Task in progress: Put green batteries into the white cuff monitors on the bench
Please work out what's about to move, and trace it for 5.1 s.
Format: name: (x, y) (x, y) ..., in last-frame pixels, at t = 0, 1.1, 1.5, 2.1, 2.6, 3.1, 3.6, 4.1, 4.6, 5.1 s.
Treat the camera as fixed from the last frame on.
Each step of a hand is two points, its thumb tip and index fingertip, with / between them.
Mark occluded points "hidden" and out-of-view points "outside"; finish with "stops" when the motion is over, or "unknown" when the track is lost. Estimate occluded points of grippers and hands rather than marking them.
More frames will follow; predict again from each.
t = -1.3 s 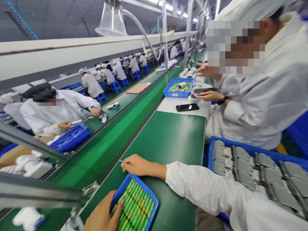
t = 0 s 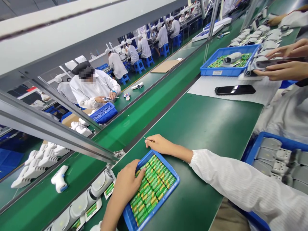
left hand: (143, 166)/(143, 166) (144, 167)/(143, 164) (143, 167)/(141, 161) (150, 173)/(143, 161) (145, 168)/(143, 162) (145, 168)/(142, 163) (136, 173)/(145, 162) (145, 172)/(144, 162) (144, 169)/(145, 162) (141, 166)/(144, 164)

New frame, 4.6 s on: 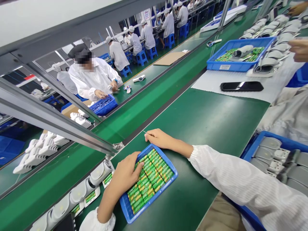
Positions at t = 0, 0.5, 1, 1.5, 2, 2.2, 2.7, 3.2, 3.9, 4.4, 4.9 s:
left hand: (142, 162)/(143, 155) (140, 158)/(143, 157) (138, 163)/(143, 156) (137, 163)/(143, 157) (138, 162)/(143, 157) (138, 162)/(143, 157) (137, 161)/(143, 156) (138, 163)/(143, 156) (138, 164)/(143, 157) (142, 175)/(147, 165) (138, 177)/(148, 161)
right hand: (145, 135)/(147, 143) (146, 135)/(147, 143) (146, 135)/(147, 143) (146, 135)/(148, 143) (146, 135)/(147, 143) (146, 135)/(147, 143) (146, 135)/(147, 143) (146, 135)/(147, 143) (146, 135)/(148, 143) (149, 143)/(152, 147) unknown

